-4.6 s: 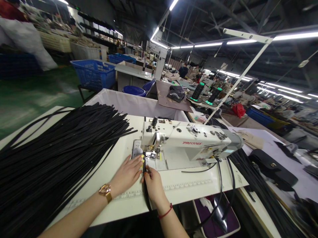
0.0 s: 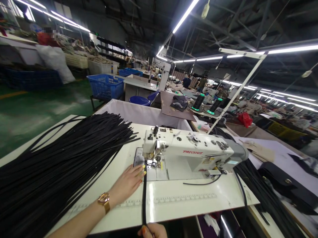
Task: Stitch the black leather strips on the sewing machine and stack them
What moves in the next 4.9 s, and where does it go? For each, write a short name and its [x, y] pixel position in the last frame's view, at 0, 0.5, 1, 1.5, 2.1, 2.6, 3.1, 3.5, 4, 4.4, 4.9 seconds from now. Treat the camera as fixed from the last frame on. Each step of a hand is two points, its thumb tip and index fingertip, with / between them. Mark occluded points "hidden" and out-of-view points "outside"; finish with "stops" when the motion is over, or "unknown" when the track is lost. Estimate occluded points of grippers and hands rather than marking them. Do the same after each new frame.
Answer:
black leather strip: hidden hidden [145, 196] [145, 195] [144, 196] [145, 196] [145, 196] [145, 197] [145, 197] [144, 198] [145, 181]
small thread snips: hidden hidden hidden hidden [151, 234] [152, 235] [152, 235] [152, 235] [150, 234] [151, 234] [156, 224]

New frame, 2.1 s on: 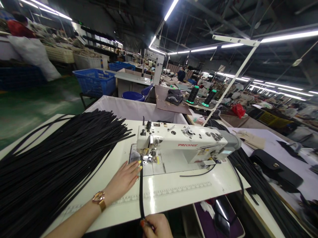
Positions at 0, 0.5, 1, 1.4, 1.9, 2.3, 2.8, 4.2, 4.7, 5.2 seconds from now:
black leather strip: [141, 190] [142, 190] [142, 190] [142, 191] [142, 192] [141, 192] [142, 176] hidden hidden [139, 155]
small thread snips: [150, 225] [151, 226] [151, 226] [150, 226] [148, 225] [149, 225] [153, 216] [159, 207] stops
left hand: [138, 175]/[143, 167] [138, 176]/[143, 168] [138, 176]/[143, 169] [138, 176]/[143, 168] [138, 176]/[143, 169] [138, 176]/[143, 168] [138, 176]/[143, 168] [138, 173]/[143, 166] [138, 173]/[143, 165] [140, 152]/[143, 153]
right hand: [144, 222]/[144, 237] [143, 221]/outside [141, 219]/outside [139, 220]/[140, 237] [136, 220]/[138, 235] [138, 218]/[136, 233] [146, 211]/[141, 224] [152, 201]/[148, 214] [152, 201]/[148, 215] [152, 202]/[149, 217]

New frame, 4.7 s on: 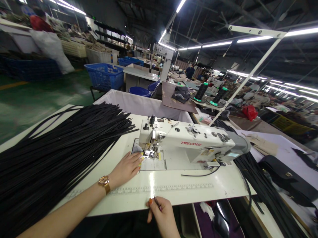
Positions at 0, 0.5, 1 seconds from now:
left hand: [139, 166]/[145, 160] [143, 146]/[146, 147] unknown

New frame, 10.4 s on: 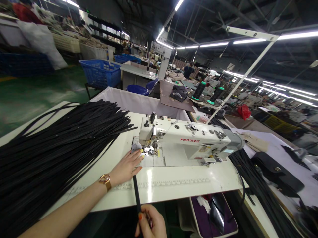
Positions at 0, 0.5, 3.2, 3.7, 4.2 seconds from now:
black leather strip: [137, 195] [142, 178] [143, 161] [146, 188] [146, 188]
small thread snips: hidden [146, 171] [137, 177] [139, 157] [140, 155]
left hand: [141, 167]/[144, 158] [136, 162]/[142, 156] [137, 140]/[135, 140] [131, 146]/[129, 149] [129, 147]/[128, 149]
right hand: [139, 212]/[134, 214] [144, 173]/[142, 164] [138, 166]/[134, 169] [138, 148]/[136, 151] [138, 147]/[136, 149]

